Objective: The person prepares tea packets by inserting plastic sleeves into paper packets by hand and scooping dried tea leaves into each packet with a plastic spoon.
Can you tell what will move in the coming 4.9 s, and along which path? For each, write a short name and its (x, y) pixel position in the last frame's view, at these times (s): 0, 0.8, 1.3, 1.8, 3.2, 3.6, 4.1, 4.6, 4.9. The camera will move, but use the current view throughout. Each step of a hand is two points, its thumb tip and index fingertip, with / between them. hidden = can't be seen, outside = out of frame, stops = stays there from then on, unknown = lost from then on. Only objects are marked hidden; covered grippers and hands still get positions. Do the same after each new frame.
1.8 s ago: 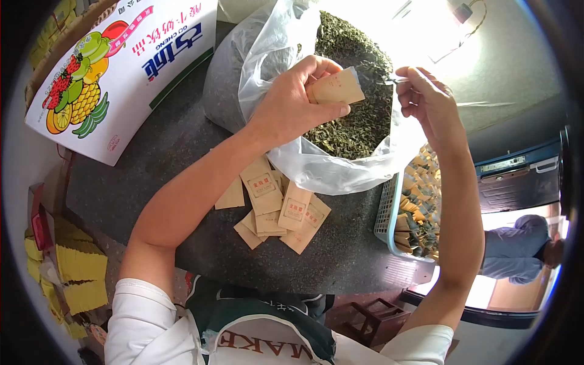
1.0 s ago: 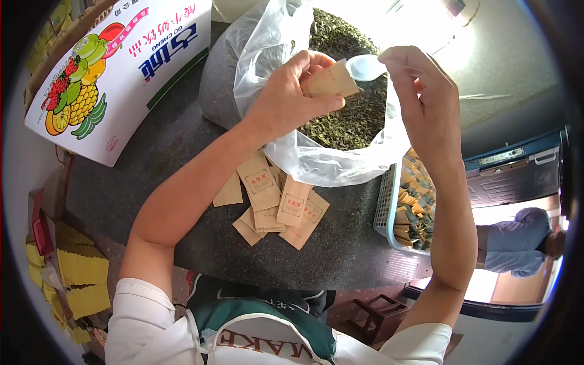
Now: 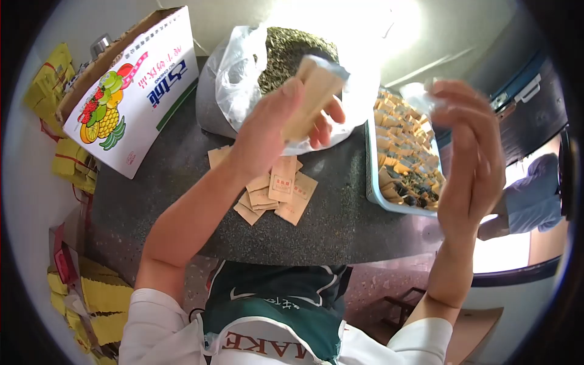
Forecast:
clear plastic spoon: (425, 99) (436, 267) (425, 241) (412, 216) (405, 196) (417, 201) (352, 218) (344, 217) (361, 219)
brown paper tea packet: (312, 99) (414, 242) (425, 215) (404, 206) (394, 195) (394, 195) hidden hidden hidden
brown paper tea packet: (283, 178) (283, 178) (283, 178) (283, 178) (283, 178) (283, 178) (286, 173) (288, 172) (292, 208)
left hand: (295, 76)/(335, 92) (386, 246)/(396, 221) (390, 233)/(403, 202) (372, 240)/(386, 214) (343, 249)/(353, 235) (344, 250)/(352, 236) (294, 183)/(285, 165) (285, 186)/(284, 171) (293, 204)/(291, 197)
right hand: (452, 125)/(436, 106) (422, 255)/(429, 255) (429, 228)/(436, 226) (405, 210)/(408, 205) (407, 211)/(406, 199) (422, 216)/(418, 208) (365, 219)/(358, 216) (352, 219)/(345, 217) (382, 219)/(368, 222)

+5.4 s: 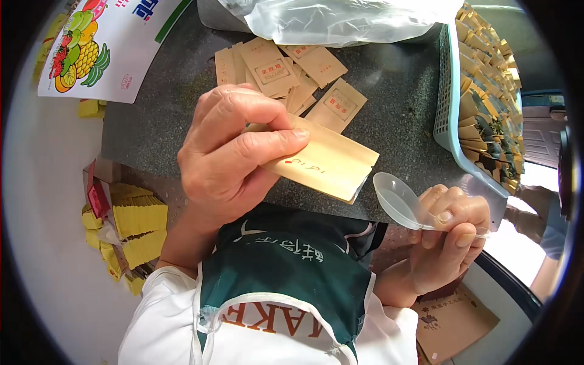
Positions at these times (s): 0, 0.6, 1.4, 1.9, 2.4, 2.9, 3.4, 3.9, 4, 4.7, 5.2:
clear plastic spoon: (418, 217) (417, 215) hidden outside outside outside hidden outside outside outside hidden
brown paper tea packet: (319, 160) (346, 172) outside outside outside outside outside outside outside outside outside
left hand: (292, 152)/(298, 135) (325, 180)/(327, 138) outside outside outside outside outside outside outside outside outside
right hand: (476, 232)/(442, 218) (395, 198)/(394, 193) unknown

